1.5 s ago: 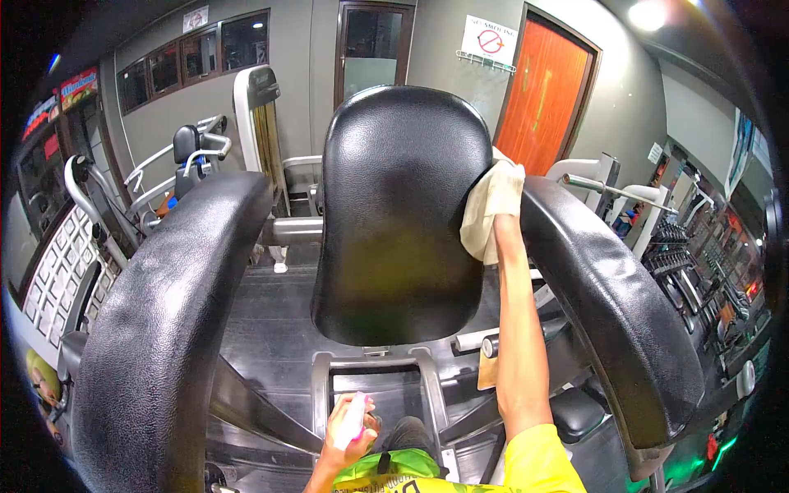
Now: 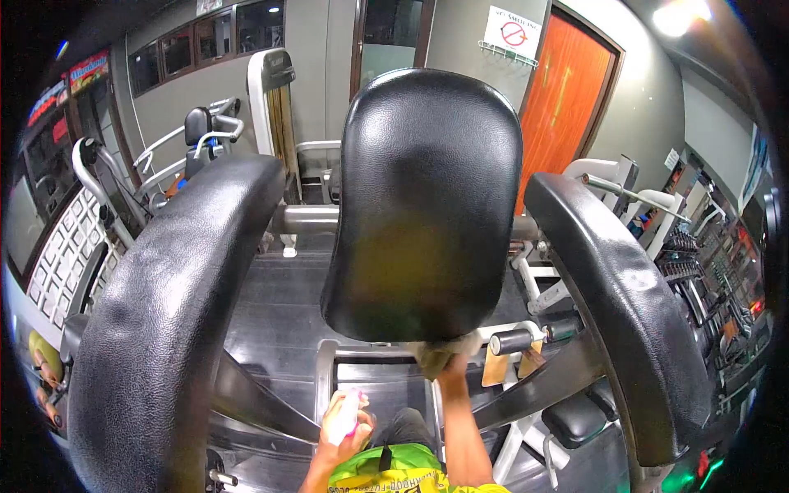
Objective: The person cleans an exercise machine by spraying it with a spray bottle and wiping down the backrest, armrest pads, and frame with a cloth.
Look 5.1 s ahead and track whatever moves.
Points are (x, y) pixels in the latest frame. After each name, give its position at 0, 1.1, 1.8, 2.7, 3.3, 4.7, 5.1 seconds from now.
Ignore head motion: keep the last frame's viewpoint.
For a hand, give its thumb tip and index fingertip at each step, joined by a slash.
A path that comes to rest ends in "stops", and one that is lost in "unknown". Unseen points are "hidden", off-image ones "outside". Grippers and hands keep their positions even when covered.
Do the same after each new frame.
beige cloth: (441, 354) (406, 285) (310, 355) (338, 391) (394, 417) (240, 320) (217, 463)
clear spray bottle with pink nozzle: (346, 417) (310, 441) outside outside outside outside outside
left hand: (372, 424)/(360, 390) (346, 443)/(330, 424) (337, 474)/(287, 468) outside outside outside outside
right hand: (462, 330)/(445, 321) (407, 271)/(381, 253) (302, 336)/(293, 326) (331, 368)/(319, 368) (400, 394)/(380, 395) (234, 326)/(243, 299) (193, 458)/(185, 444)

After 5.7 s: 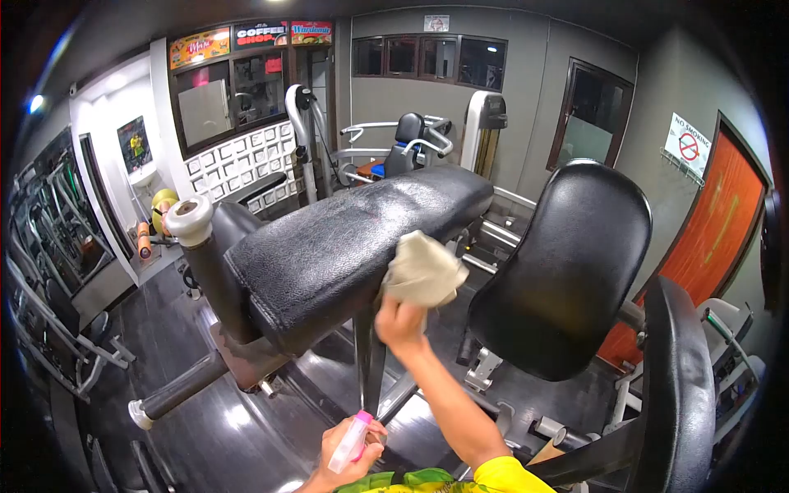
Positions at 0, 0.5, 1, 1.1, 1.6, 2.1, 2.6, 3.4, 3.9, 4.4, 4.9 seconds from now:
beige cloth: (424, 271) (493, 208) (500, 196) (493, 202) (396, 289) (245, 210) (276, 270) (312, 296) (333, 257) (343, 259) (326, 244)
clear spray bottle with pink nozzle: (353, 444) (372, 438) (353, 442) (352, 442) (350, 441) (345, 442) (334, 448) (348, 445) (322, 436) (347, 430) (354, 424)
left hand: (382, 444)/(372, 428) (398, 439)/(393, 426) (379, 440)/(373, 428) (379, 440)/(372, 428) (382, 438)/(370, 427) (375, 436)/(363, 425) (361, 443)/(347, 429) (379, 440)/(367, 426) (363, 432)/(342, 411) (385, 428)/(367, 411) (393, 422)/(375, 403)
right hand: (389, 282)/(401, 263) (477, 208)/(486, 200) (492, 190)/(489, 196) (482, 202)/(480, 202) (367, 315)/(360, 300) (256, 239)/(252, 233) (309, 306)/(297, 301) (281, 264)/(272, 257) (283, 226)/(275, 219) (344, 271)/(336, 260) (261, 215)/(263, 209)

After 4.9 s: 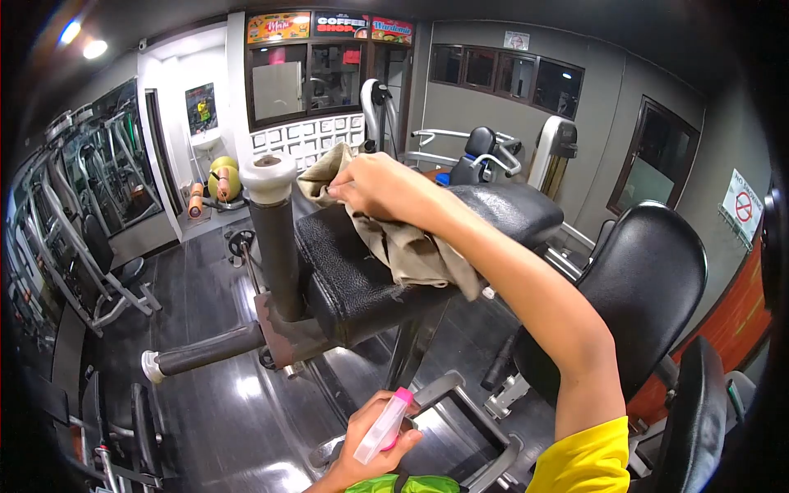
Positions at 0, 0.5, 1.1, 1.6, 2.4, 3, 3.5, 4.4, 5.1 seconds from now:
beige cloth: (397, 237) (476, 225) (500, 238) (438, 250) (459, 237) (474, 240) (475, 246) (458, 272) (495, 239)
clear spray bottle with pink nozzle: (385, 426) (384, 434) (391, 434) (403, 431) (400, 438) (393, 437) (386, 440) (375, 439) (377, 434)
left hand: (425, 432)/(413, 409) (422, 439)/(414, 419) (428, 442)/(421, 419) (437, 440)/(431, 419) (433, 442)/(427, 422) (426, 444)/(420, 425) (419, 444)/(412, 427) (408, 447)/(400, 427) (404, 443)/(401, 421)
right hand: (337, 192)/(338, 187) (441, 192)/(434, 186) (477, 213)/(473, 208) (436, 206)/(426, 193) (458, 156)/(457, 151) (465, 214)/(460, 196) (465, 216)/(475, 209) (469, 256)/(476, 241) (497, 212)/(503, 209)

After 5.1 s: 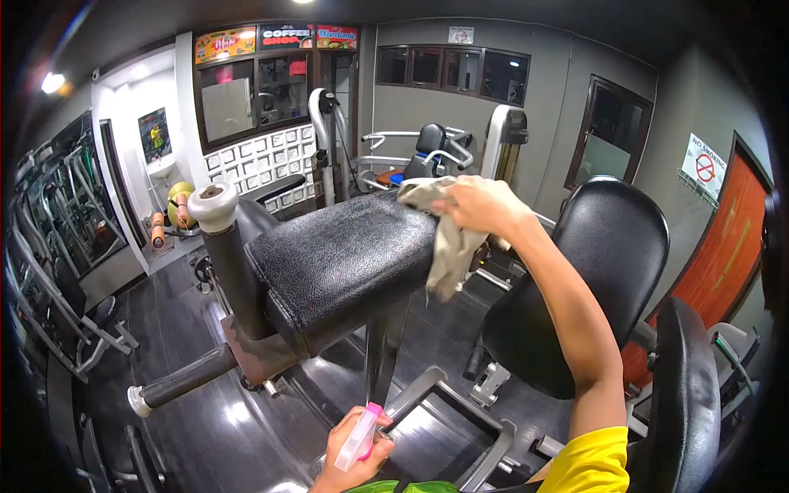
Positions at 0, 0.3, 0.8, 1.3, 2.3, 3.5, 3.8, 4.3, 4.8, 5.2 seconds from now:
beige cloth: (446, 234) (439, 218) (439, 208) (326, 214) (453, 207) (574, 156) (498, 196) (503, 206) (500, 209) (434, 215)
clear spray bottle with pink nozzle: (360, 438) (361, 439) (345, 445) (370, 433) (405, 378) (458, 276) (442, 306) (408, 366) (358, 417) (384, 373)
left hand: (388, 443)/(381, 422) (390, 445)/(384, 425) (375, 450)/(368, 432) (398, 437)/(392, 419) (445, 380)/(425, 356) (489, 271)/(476, 260) (479, 311)/(467, 290) (445, 369)/(435, 346) (392, 420)/(371, 399) (426, 384)/(406, 353)
right hand: (444, 208)/(450, 203) (400, 196)/(411, 197) (394, 182)/(404, 184) (352, 230)/(357, 222) (464, 186)/(454, 174) (589, 140)/(591, 122) (511, 199)/(506, 172) (509, 206)/(514, 198) (509, 212)/(513, 206) (455, 238)/(447, 209)

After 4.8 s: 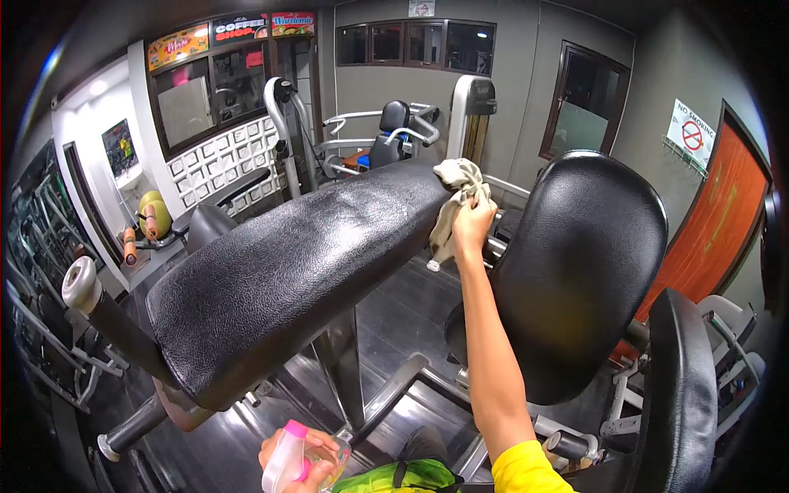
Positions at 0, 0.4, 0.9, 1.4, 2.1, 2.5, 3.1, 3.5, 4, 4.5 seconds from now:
beige cloth: (457, 195) (358, 222) (439, 161) (337, 196) (417, 180) (417, 167) (429, 168) (359, 209) (414, 164) (392, 175)
clear spray bottle with pink nozzle: (293, 460) (301, 426) (304, 375) (310, 376) (317, 379) (319, 379) (317, 380) (314, 378) (322, 377) (327, 376)
left hand: (328, 463)/(307, 438) (349, 437)/(327, 400) (355, 386)/(341, 348) (369, 384)/(347, 346) (372, 387)/(347, 350) (370, 385)/(351, 347) (371, 387)/(343, 349) (374, 380)/(347, 346) (373, 381)/(354, 346) (376, 380)/(358, 347)
right hand: (468, 198)/(473, 190) (386, 248)/(368, 216) (459, 167)/(459, 163) (370, 216)/(366, 202) (417, 171)/(427, 168) (417, 167)/(420, 162) (435, 169)/(439, 160) (359, 191)/(350, 186) (415, 158)/(417, 151) (368, 167)/(375, 167)

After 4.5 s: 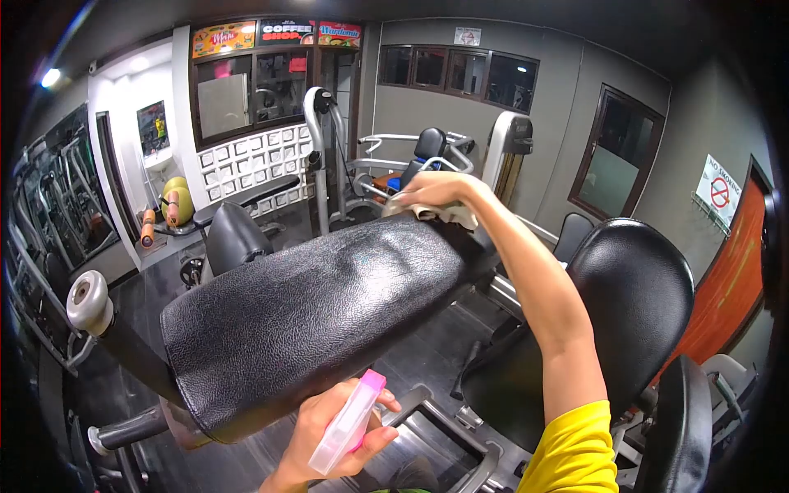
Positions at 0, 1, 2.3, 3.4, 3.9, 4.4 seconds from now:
beige cloth: (432, 212) (341, 245) (480, 438) outside outside outside
clear spray bottle with pink nozzle: (349, 423) (349, 426) outside outside outside outside
left hand: (399, 431)/(386, 399) (395, 436)/(385, 404) outside outside outside outside
right hand: (409, 201)/(414, 201) (316, 233)/(321, 230) (525, 449)/(514, 425) outside outside outside

